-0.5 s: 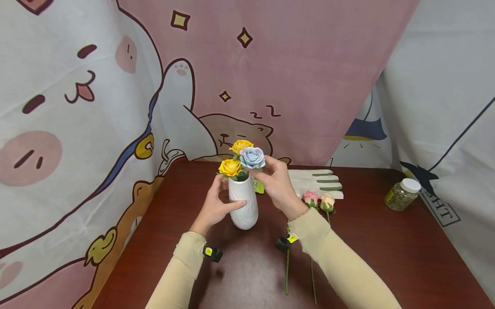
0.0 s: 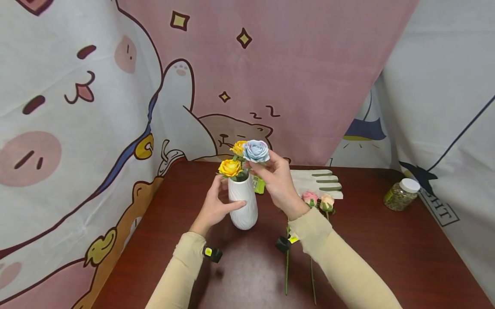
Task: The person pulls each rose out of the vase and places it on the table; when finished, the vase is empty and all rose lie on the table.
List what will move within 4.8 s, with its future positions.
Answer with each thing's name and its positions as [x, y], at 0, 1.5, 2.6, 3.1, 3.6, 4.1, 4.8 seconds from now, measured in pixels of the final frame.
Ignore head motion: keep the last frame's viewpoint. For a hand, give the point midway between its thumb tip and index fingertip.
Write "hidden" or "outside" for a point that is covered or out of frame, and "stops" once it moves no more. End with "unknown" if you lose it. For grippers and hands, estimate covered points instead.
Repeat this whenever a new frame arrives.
light blue rose: [256, 152] [269, 134] [306, 110] [341, 104] [356, 107] [356, 127] [353, 169]
right hand: [255, 156] [263, 154] [293, 132] [321, 121] [338, 122] [345, 140] [352, 185]

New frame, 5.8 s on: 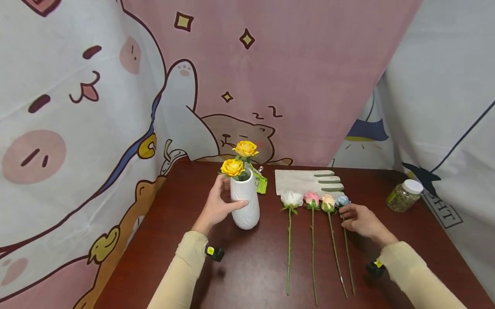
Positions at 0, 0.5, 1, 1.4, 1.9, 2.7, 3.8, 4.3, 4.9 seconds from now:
yellow rose: [246, 149] [246, 149] [246, 149] [246, 149] [246, 149] [246, 149] [250, 148] [260, 136] [270, 130]
right hand: [348, 219] [350, 218] [334, 205] [317, 197] [286, 182] [254, 165] [249, 160] [255, 151] [266, 153]

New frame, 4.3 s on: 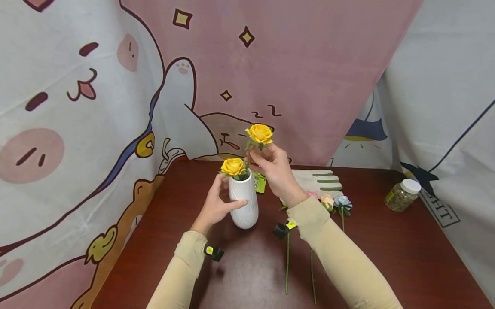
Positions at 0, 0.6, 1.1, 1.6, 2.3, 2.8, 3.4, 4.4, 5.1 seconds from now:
yellow rose: [260, 135] [270, 130] [277, 123] [288, 112] [333, 92] [365, 94] [366, 135] [361, 194] [359, 204]
right hand: [255, 151] [265, 152] [268, 147] [277, 137] [311, 116] [347, 119] [360, 155] [365, 211] [363, 221]

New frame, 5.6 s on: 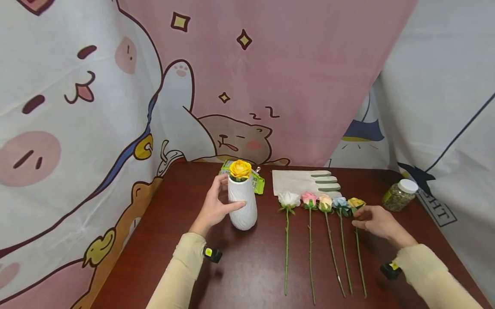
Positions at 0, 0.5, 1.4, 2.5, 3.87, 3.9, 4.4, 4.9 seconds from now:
yellow rose: [241, 169] [241, 169] [241, 169] [236, 168] [247, 155] [248, 155] [245, 152] [249, 148]
right hand: [361, 220] [340, 201] [269, 174] [239, 173] [249, 159] [249, 159] [249, 160] [249, 155]

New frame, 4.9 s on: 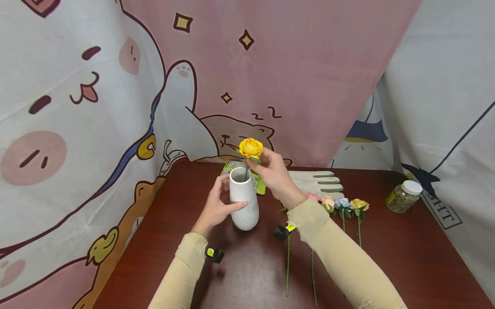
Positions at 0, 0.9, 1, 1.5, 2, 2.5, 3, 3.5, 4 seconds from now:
yellow rose: [251, 149] [266, 130] [271, 128] [289, 118] [310, 106] [342, 96] [347, 116] [351, 155] [359, 183]
right hand: [251, 156] [263, 147] [267, 146] [278, 137] [296, 124] [323, 114] [338, 136] [350, 173] [365, 200]

